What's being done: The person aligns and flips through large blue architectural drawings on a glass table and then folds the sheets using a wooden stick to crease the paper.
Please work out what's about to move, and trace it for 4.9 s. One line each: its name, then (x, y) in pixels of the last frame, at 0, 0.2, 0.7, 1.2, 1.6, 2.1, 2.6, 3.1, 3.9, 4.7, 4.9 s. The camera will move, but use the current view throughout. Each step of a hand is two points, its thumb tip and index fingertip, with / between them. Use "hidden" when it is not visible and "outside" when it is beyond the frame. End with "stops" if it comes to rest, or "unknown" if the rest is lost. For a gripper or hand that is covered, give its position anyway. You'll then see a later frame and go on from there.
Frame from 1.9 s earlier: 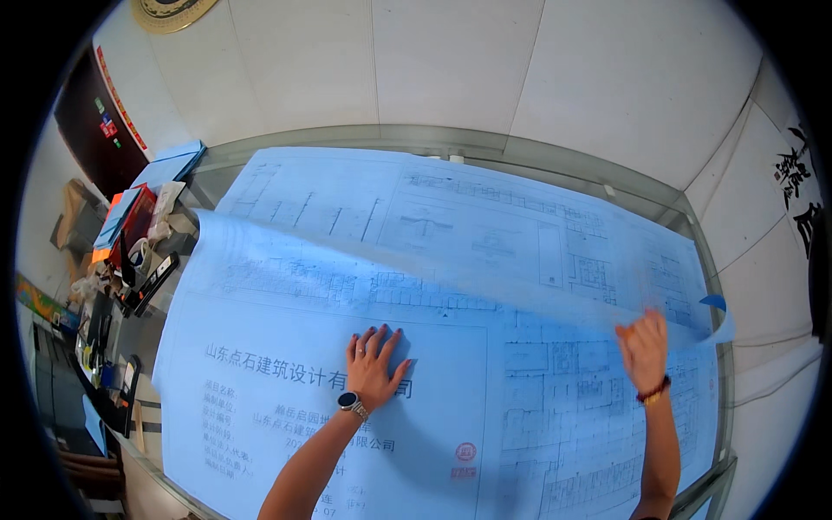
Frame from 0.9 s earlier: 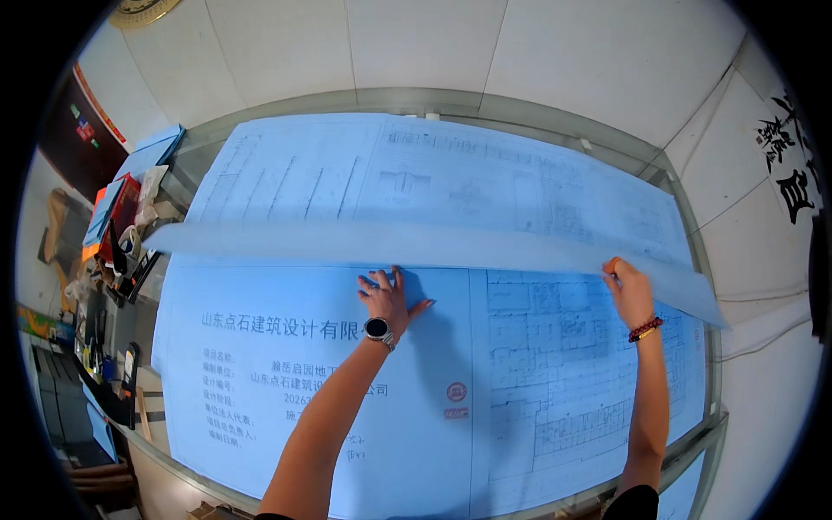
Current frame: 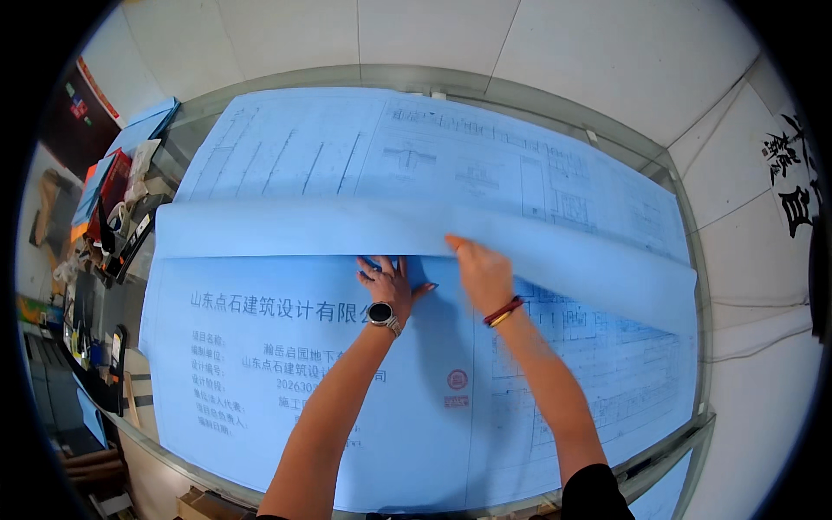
large blue floor-plan sheet: (442, 237) (444, 217) (442, 223) (445, 238) (436, 260) (427, 308) (391, 308) (356, 310) (351, 283) (360, 305) (366, 306)
left hand: (430, 286)/(400, 252) (432, 287)/(409, 247) (429, 287)/(409, 246) (429, 288)/(407, 247) (419, 270)/(400, 250) (419, 321)/(407, 303) (430, 340)/(419, 321) (471, 408)/(464, 385) (387, 252)/(365, 228) (375, 246)/(364, 241) (371, 251)/(357, 243)
right hand: (461, 252)/(454, 242) (481, 220)/(470, 208) (492, 224)/(475, 214) (498, 242)/(485, 231) (494, 269)/(485, 258) (469, 368)/(461, 348) (381, 267)/(387, 237) (393, 273)/(392, 242) (424, 273)/(421, 238) (396, 292)/(399, 247) (394, 296)/(399, 248)

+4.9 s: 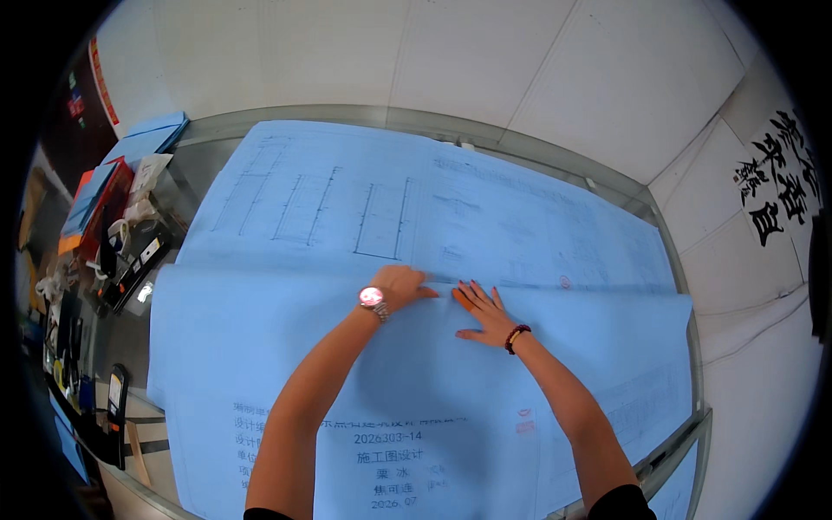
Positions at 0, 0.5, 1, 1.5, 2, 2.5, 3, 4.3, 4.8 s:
large blue floor-plan sheet: (429, 348) (434, 347) (429, 347) (438, 347) (432, 348) (433, 351) (414, 359) (392, 339) (409, 363)
left hand: (437, 295)/(415, 287) (440, 292)/(420, 286) (414, 287)/(388, 288) (398, 287)/(364, 290) (433, 280)/(404, 292) (448, 289)/(422, 296) (411, 306)/(402, 276) (403, 308)/(374, 270) (330, 298)/(297, 271)

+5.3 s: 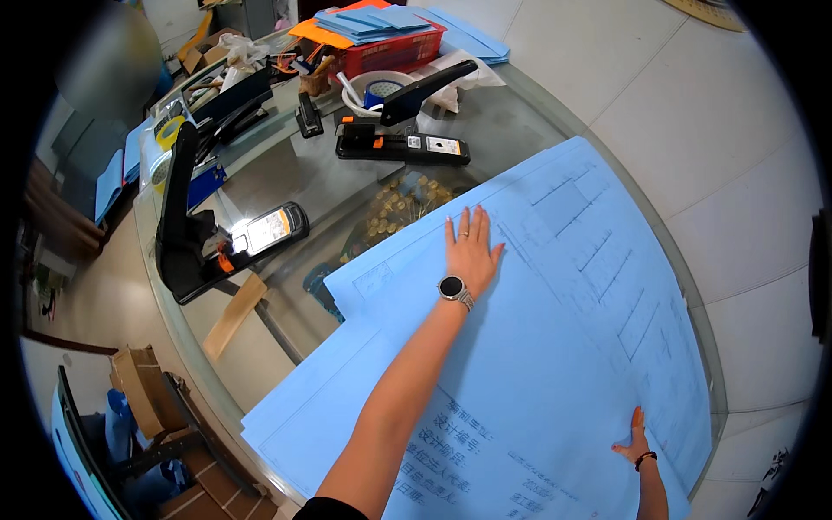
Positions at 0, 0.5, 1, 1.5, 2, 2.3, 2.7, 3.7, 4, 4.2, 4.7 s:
large blue floor-plan sheet: (566, 422) (573, 427) (579, 446) (611, 463) (636, 483) (647, 490) (619, 450) (561, 375) stops
left hand: (501, 246)/(481, 213) (455, 284)/(425, 250) (619, 419)/(630, 394) (617, 422)/(630, 400) (608, 413)/(623, 393) (610, 413)/(623, 395) (614, 414)/(626, 393) (598, 375)/(610, 352) (598, 381)/(610, 354) (600, 391)/(612, 361) (585, 471)/(604, 444)

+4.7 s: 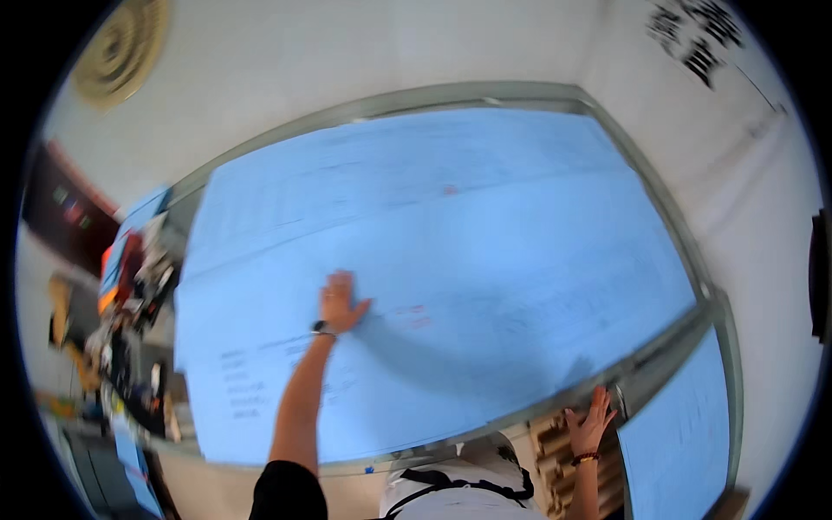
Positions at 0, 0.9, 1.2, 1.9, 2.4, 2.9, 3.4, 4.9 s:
large blue floor-plan sheet: (422, 260) (422, 260) (353, 273) (359, 285) (369, 278) (353, 300) (334, 288) (373, 296)
blue drawing stack with title page: (331, 383) (331, 383) (341, 362) (326, 384) (314, 388) (291, 407) (275, 401) (275, 401)
flat wooden stick: (170, 419) (170, 419) (170, 419) (170, 419) (170, 419) (170, 419) (170, 419) (354, 249)
left hand: (368, 303)/(348, 275) (259, 471)/(251, 474) (239, 462)/(243, 463) (227, 459)/(236, 458) (252, 454)/(251, 453) (248, 469)/(250, 470) (211, 463)/(216, 472) (329, 267)/(322, 249)
right hand: (570, 413)/(598, 389) (566, 377)/(585, 368) (588, 368)/(590, 366) (597, 372)/(594, 378) (592, 377)/(589, 380) (567, 405)/(567, 405) (577, 400)/(575, 399) (350, 267)/(362, 253)

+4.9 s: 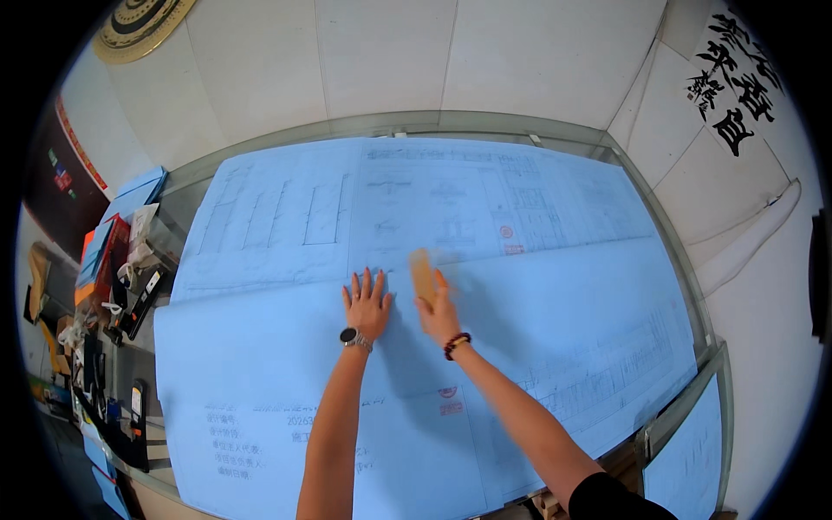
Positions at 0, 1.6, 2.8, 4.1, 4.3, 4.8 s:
large blue floor-plan sheet: (435, 331) (539, 302) (412, 330) (300, 347) (283, 350) (254, 359)
flat wooden stick: (424, 278) (662, 240) (483, 266) (253, 290) (272, 288) (234, 291)
left hand: (388, 295)/(380, 271) (388, 295)/(370, 276) (321, 311)/(305, 284) (198, 384)/(188, 360) (184, 380)/(172, 359) (177, 379)/(162, 361)
right hand: (419, 299)/(432, 283) (656, 254)/(660, 254) (469, 285)/(477, 249) (227, 318)/(212, 286) (249, 310)/(239, 276) (200, 317)/(185, 286)

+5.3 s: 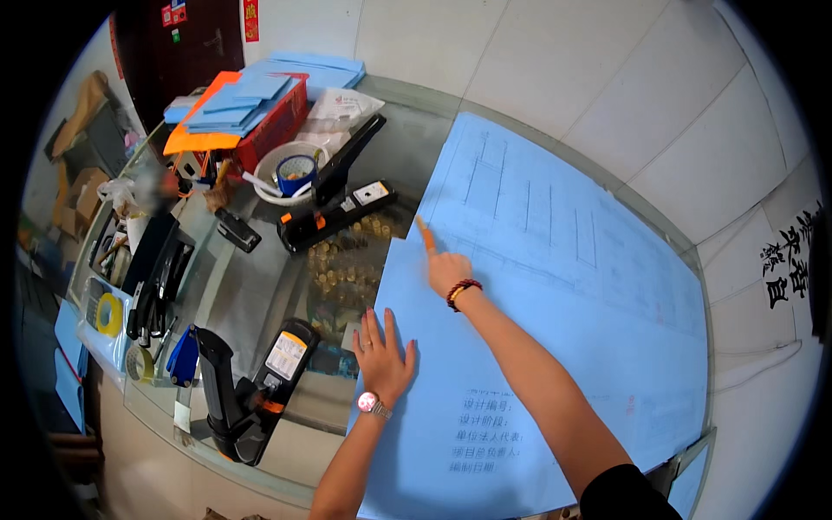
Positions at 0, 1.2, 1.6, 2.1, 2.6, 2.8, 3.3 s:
large blue floor-plan sheet: (578, 344) (585, 344) (593, 340) (613, 349) (628, 354) stops
flat wooden stick: (426, 238) (494, 264) (532, 289) (636, 319) (666, 333) (671, 338) (688, 445)
left hand: (410, 342)/(388, 312) (402, 341)/(376, 314) (396, 340)/(375, 312) (431, 328)/(410, 302) (595, 318)/(592, 294) (591, 316)/(587, 292) (593, 406)/(611, 371)
right hand: (435, 266)/(435, 229) (499, 285)/(508, 251) (532, 307)/(540, 283) (625, 321)/(633, 308) (663, 341)/(662, 340) (667, 345)/(667, 343) (682, 446)/(682, 449)

